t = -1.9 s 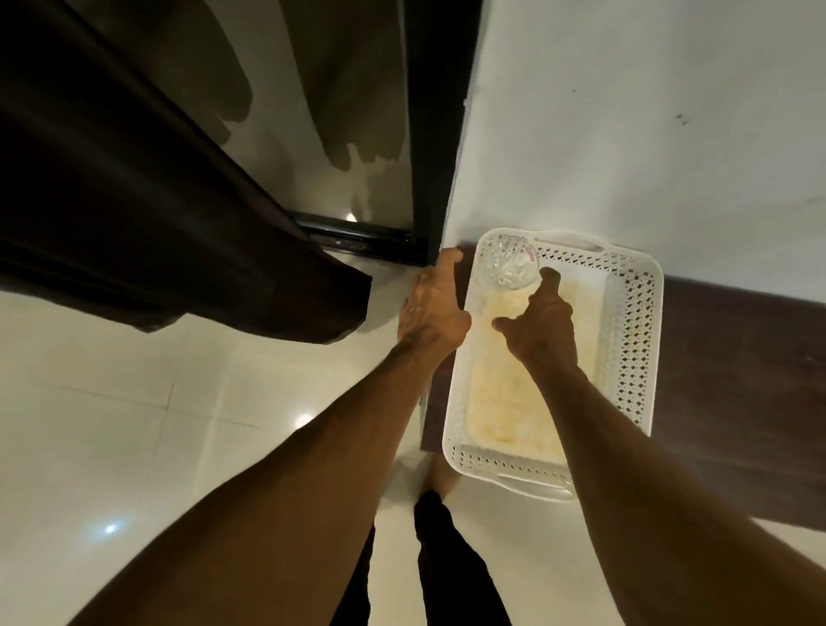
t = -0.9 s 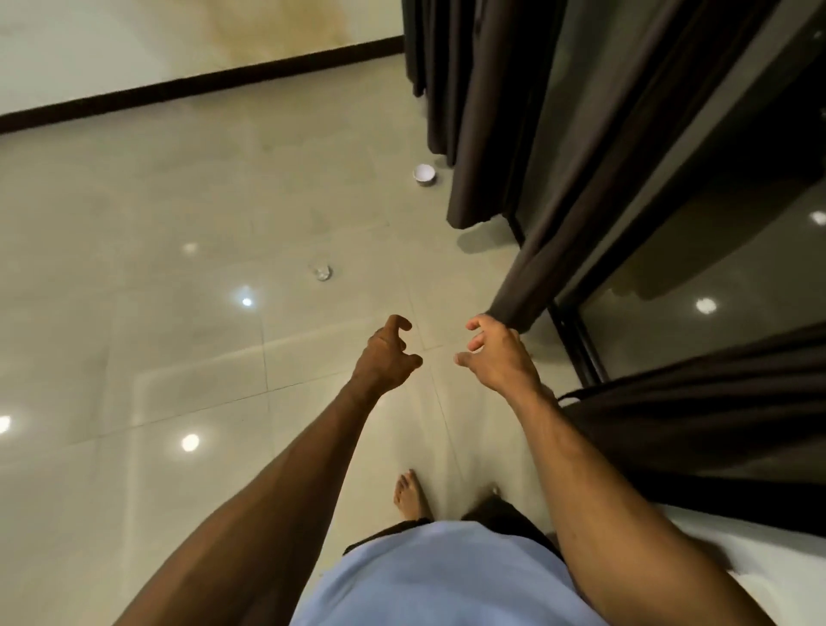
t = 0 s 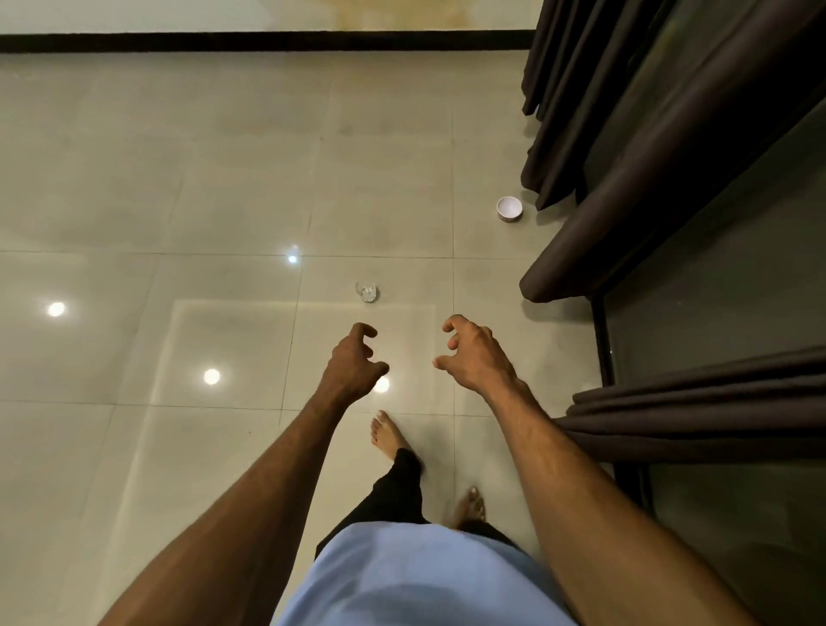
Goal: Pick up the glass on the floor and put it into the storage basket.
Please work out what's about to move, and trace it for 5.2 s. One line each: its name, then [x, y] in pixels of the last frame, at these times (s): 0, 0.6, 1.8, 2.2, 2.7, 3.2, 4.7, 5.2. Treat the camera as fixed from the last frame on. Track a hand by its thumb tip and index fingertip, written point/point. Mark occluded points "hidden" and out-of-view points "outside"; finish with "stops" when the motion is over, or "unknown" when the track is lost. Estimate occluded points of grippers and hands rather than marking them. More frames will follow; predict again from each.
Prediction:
clear cut-glass cup: [368, 293] [368, 293] [365, 292] [367, 283] [380, 226] [421, 198] outside outside
left hand: [386, 366]/[373, 334] [354, 261]/[345, 242] [366, 303]/[360, 283] [372, 291]/[364, 276] [380, 241]/[379, 218] [408, 220]/[421, 187] outside outside
right hand: [435, 361]/[447, 328] [390, 249]/[393, 227] [370, 299]/[370, 278] [367, 291]/[370, 274] [375, 239]/[384, 216] [411, 221]/[431, 191] outside outside

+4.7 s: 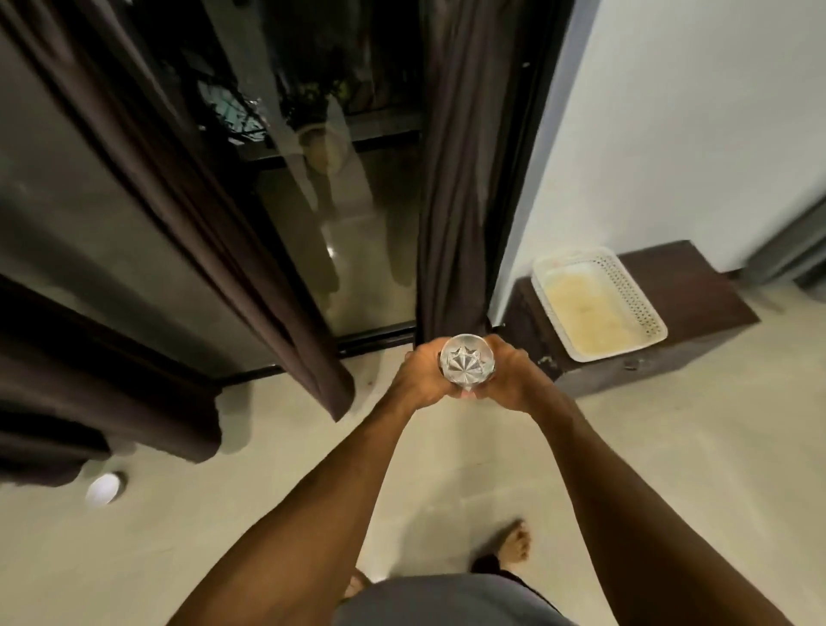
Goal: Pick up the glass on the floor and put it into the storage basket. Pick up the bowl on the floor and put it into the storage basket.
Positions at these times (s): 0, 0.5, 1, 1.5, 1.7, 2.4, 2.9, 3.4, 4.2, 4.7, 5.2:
clear cut-glass cup: [466, 360] [599, 331] [614, 281] [618, 260] [618, 263] [579, 276] [574, 268] [573, 266] [573, 266] [573, 266] hidden
left hand: [465, 398]/[465, 352] [608, 362]/[590, 319] [623, 304]/[601, 272] [629, 274]/[598, 257] [629, 275]/[601, 262] [580, 301]/[565, 279] [583, 299]/[560, 278] [580, 305]/[561, 289] [535, 329]/[507, 325] [367, 427]/[339, 427] [159, 477]/[126, 486]
right hand: [469, 396]/[473, 358] [604, 357]/[609, 322] [616, 299]/[620, 273] [624, 280]/[620, 255] [623, 283]/[618, 261] [583, 292]/[582, 275] [576, 283]/[579, 266] [589, 299]/[594, 281] [546, 329]/[518, 300] [390, 406]/[351, 379] [191, 444]/[146, 429]

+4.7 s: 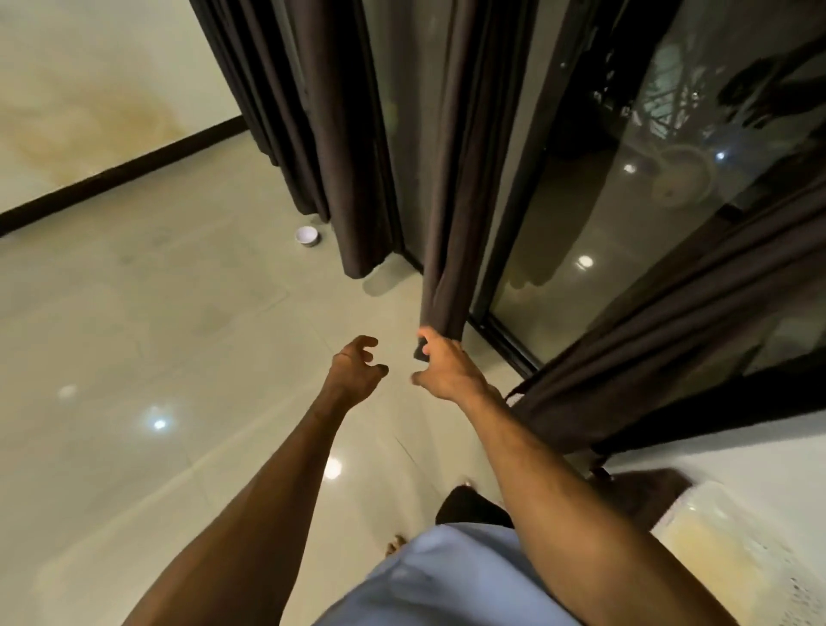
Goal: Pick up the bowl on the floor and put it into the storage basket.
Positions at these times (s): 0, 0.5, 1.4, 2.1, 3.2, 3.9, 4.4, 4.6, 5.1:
small white bowl: [307, 236] [307, 236] [307, 236] [307, 236] [307, 236] [272, 171] [269, 149] [285, 171] [336, 261]
left hand: [386, 368]/[377, 345] [289, 246]/[278, 232] [186, 129]/[182, 123] [221, 140]/[225, 133] [295, 243]/[299, 228] [258, 171]/[266, 157] [245, 148]/[272, 132] [256, 168]/[288, 153] [306, 256]/[347, 238]
right hand: [412, 378]/[419, 332] [319, 251]/[317, 218] [213, 139]/[221, 120] [245, 146]/[257, 137] [302, 244]/[315, 231] [261, 175]/[283, 166] [250, 156]/[279, 147] [258, 175]/[296, 171] [302, 264]/[350, 267]

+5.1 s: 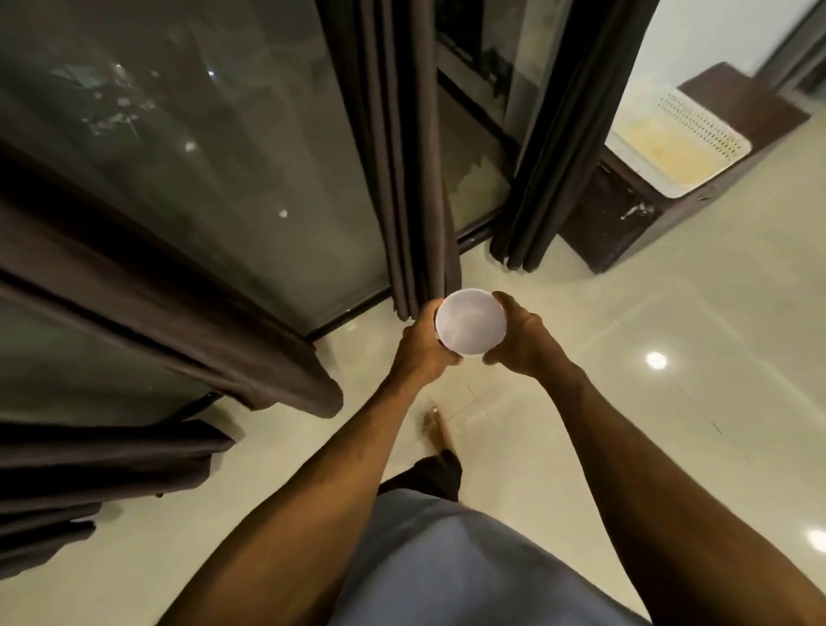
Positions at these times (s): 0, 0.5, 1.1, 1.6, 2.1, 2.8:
small white bowl: [470, 321] [561, 238] [686, 162] [733, 77] [734, 51] [691, 105]
left hand: [468, 352]/[447, 300] [566, 257]/[547, 217] [698, 183]/[667, 142] [748, 87]/[714, 60] [748, 56]/[713, 39] [704, 113]/[678, 99]
right hand: [481, 357]/[487, 300] [570, 265]/[576, 221] [706, 183]/[705, 134] [752, 90]/[752, 50] [762, 56]/[747, 28] [711, 109]/[694, 90]

